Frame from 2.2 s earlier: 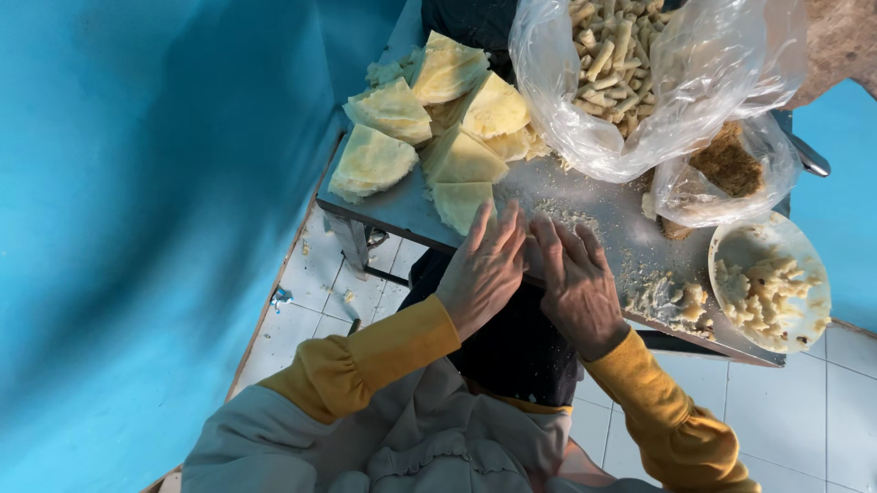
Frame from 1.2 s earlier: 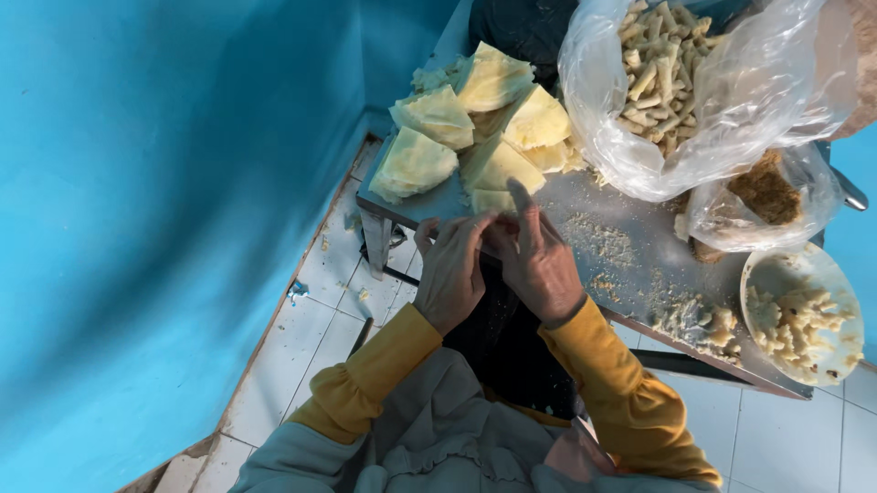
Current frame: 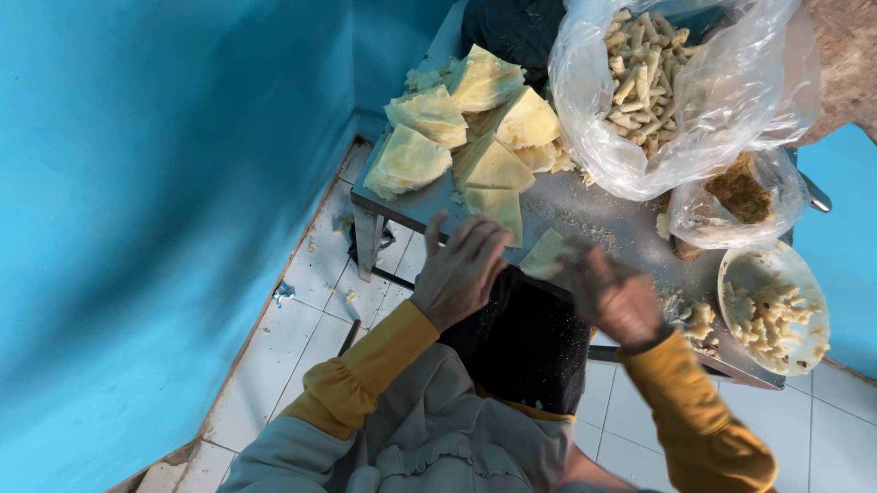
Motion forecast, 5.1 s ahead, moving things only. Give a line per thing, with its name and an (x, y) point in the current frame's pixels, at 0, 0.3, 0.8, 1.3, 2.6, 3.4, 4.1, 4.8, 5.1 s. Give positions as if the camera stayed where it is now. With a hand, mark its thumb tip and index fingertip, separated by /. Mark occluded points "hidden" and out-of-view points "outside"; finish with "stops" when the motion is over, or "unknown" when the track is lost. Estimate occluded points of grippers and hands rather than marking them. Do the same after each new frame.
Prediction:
thin pale yellow pastry wrapper: (545, 255) (555, 255) (549, 253) (543, 247) (541, 234) (533, 232) (526, 222) stops
left hand: (504, 261)/(509, 235) (516, 278)/(531, 268) (518, 276)/(524, 264) (514, 270)/(518, 258) (511, 260)/(517, 247) (500, 259)/(505, 245) (506, 248)/(503, 238) (500, 257)/(517, 229) (501, 256)/(516, 231)
right hand: (582, 272)/(573, 245) (588, 258)/(561, 229) (572, 254)/(556, 212) (710, 360)/(680, 311) (585, 231)/(560, 196) (695, 149)/(731, 136) (530, 234)/(533, 211) (573, 228)/(573, 200) (566, 233)/(568, 192)

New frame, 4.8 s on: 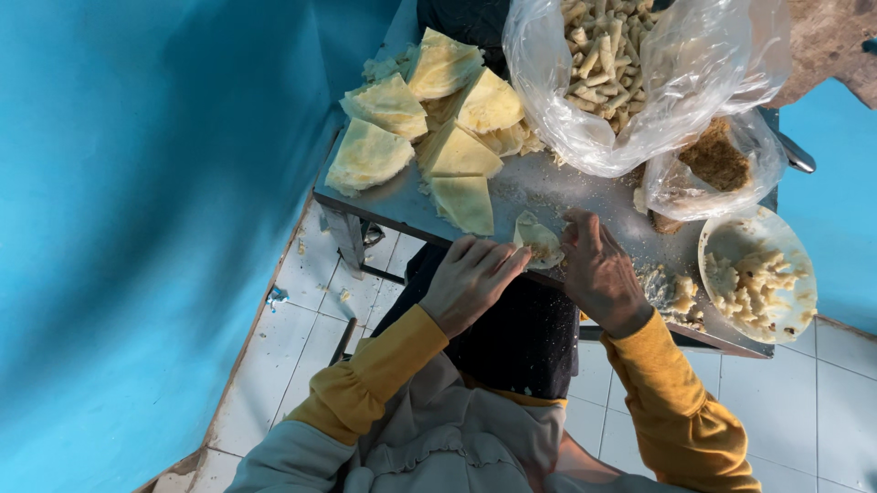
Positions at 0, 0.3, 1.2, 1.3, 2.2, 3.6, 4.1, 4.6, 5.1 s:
thin pale yellow pastry wrapper: (537, 240) (532, 240) (529, 227) (530, 225) (533, 222) hidden hidden hidden hidden
thin pale yellow pastry wrapper: hidden hidden hidden hidden hidden (462, 206) (460, 193) (553, 188) (533, 248)
left hand: (509, 276)/(522, 250) (510, 274)/(521, 251) (516, 259)/(521, 246) (512, 251)/(519, 241) (512, 243)/(515, 227) (436, 231)/(449, 216) (445, 239)/(460, 209) (458, 235)/(467, 217) (506, 276)/(512, 247)
right hand: (573, 239)/(570, 216) (567, 246)/(565, 210) (540, 254)/(559, 221) (541, 241)/(547, 205) (538, 232)/(561, 196) (564, 180)/(604, 128) (481, 210)/(498, 158) (582, 217)/(588, 182) (716, 330)/(689, 286)

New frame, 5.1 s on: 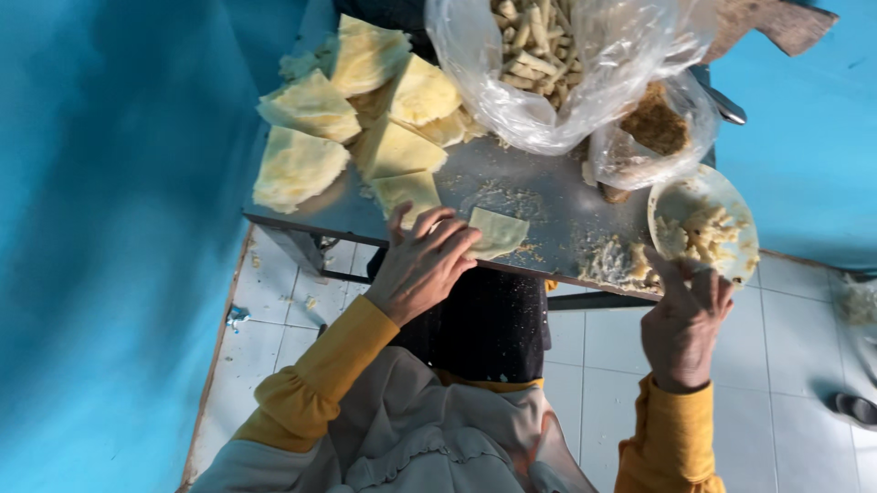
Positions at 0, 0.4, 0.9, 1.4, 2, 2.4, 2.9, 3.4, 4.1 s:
thin pale yellow pastry wrapper: (496, 233) (484, 227) (484, 227) (475, 225) (471, 225) (471, 225) (471, 225) (464, 219) (464, 216)
left hand: (473, 265)/(475, 235) (467, 260)/(470, 251) (444, 246)/(454, 240) (445, 251)/(453, 240) (445, 247)/(445, 239) (444, 248)/(446, 240) (447, 249)/(443, 239) (446, 243)/(441, 237) (451, 245)/(454, 227)
right hand: (676, 290)/(648, 252) (644, 311)/(620, 266) (540, 221)/(498, 205) (509, 217)/(480, 188) (558, 211)/(521, 212) (624, 96)/(633, 69) (611, 105)/(652, 68) (501, 225)/(488, 213) (500, 222)/(490, 188)

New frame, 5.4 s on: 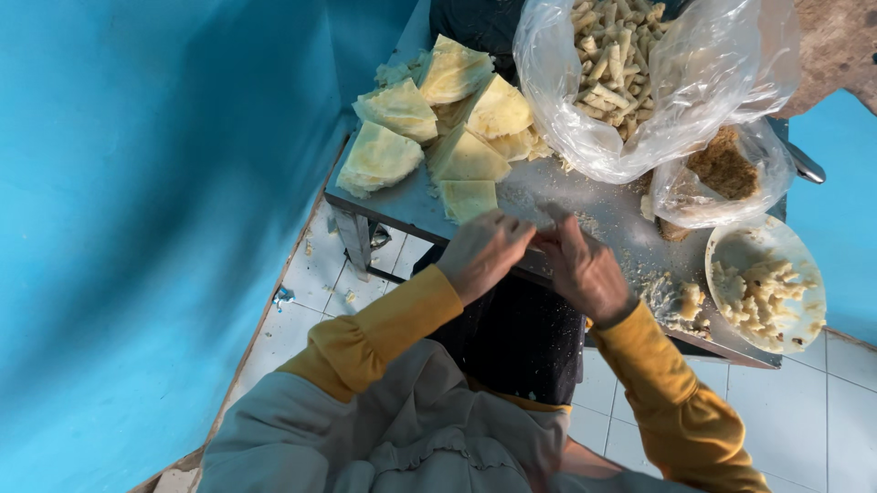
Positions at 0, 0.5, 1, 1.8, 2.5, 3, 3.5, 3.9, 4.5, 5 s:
thin pale yellow pastry wrapper: hidden hidden hidden (467, 196) (465, 191) (527, 185) (532, 240) (535, 249) stops
left hand: (517, 242)/(522, 229) (517, 250)/(520, 232) (538, 235)/(523, 177) (442, 230)/(454, 195) (446, 243)/(464, 212) (459, 238)/(475, 217) (505, 268)/(513, 245) (507, 272)/(516, 260) stops
right hand: (547, 236)/(547, 207) (547, 237)/(551, 198) (551, 235)/(547, 185) (472, 210)/(483, 169) (476, 200)/(481, 161) (556, 169)/(571, 139) (567, 264)/(565, 236) (711, 333)/(687, 297) (660, 296)/(620, 275) (566, 250)/(556, 221)

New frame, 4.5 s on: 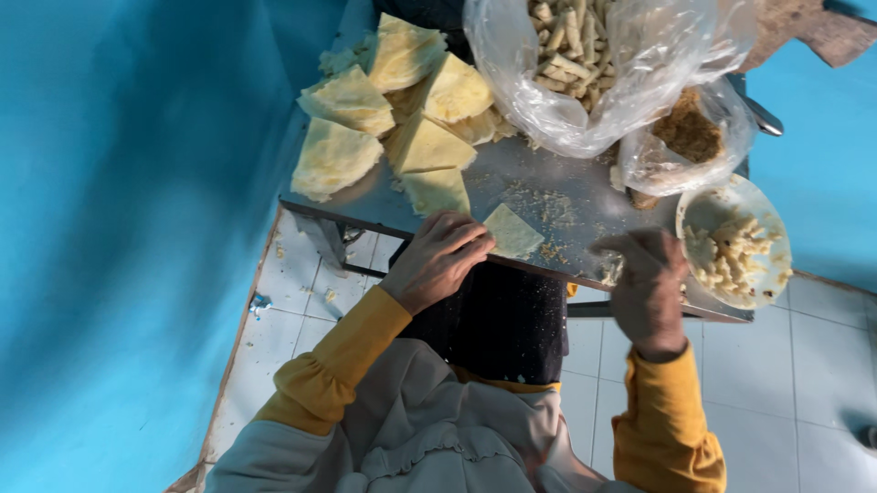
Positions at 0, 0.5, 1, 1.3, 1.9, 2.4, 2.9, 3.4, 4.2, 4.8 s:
thin pale yellow pastry wrapper: (511, 231) (508, 231) (507, 233) (511, 235) (507, 229) (506, 233) (506, 233) (497, 225) (511, 223) (509, 203)
left hand: (482, 261)/(489, 242) (486, 259)/(490, 244) (486, 256)/(490, 242) (486, 257)/(490, 243) (484, 253)/(486, 240) (482, 252)/(478, 237) (472, 252)/(478, 245) (474, 244)/(481, 236) (486, 253)/(497, 232) (487, 236)/(497, 221)
right hand: (636, 264)/(597, 248) (542, 228)/(529, 201) (534, 228)/(502, 195) (540, 229)/(501, 212) (529, 261)/(530, 218) (672, 122)/(673, 99) (682, 98)/(714, 78) (509, 236)/(503, 220) (547, 224)/(542, 195) (509, 222)/(509, 189)

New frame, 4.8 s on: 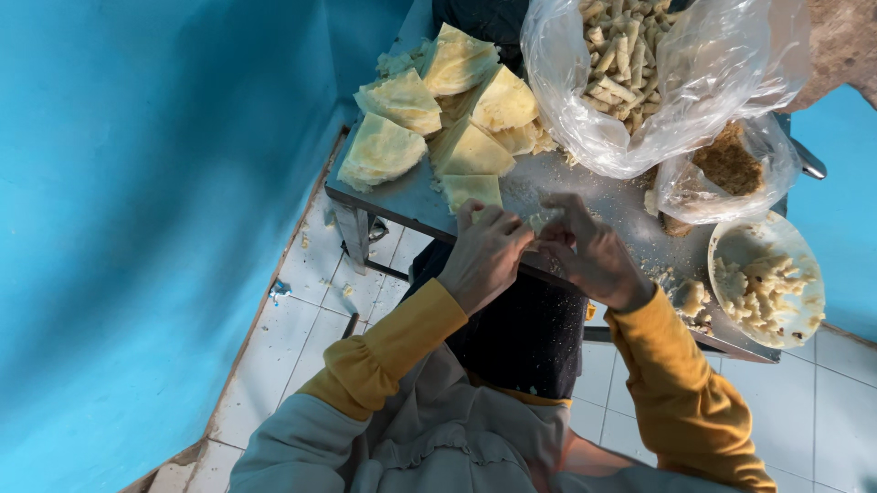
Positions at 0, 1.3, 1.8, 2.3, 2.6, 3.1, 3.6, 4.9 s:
thin pale yellow pastry wrapper: hidden hidden hidden (476, 201) (468, 195) (535, 176) (542, 233) (537, 232)
left hand: (517, 251)/(529, 238) (523, 250)/(524, 237) (516, 226)/(507, 177) (458, 236)/(465, 208) (444, 237)/(452, 204) (470, 237)/(477, 215) (514, 269)/(524, 248) (516, 265)/(521, 251)
right hand: (540, 241)/(545, 208) (554, 238)/(557, 217) (555, 222)/(559, 169) (630, 101)/(614, 72) (483, 213)/(492, 168) (574, 190)/(590, 137) (576, 242)/(566, 212) (555, 252)/(564, 208)

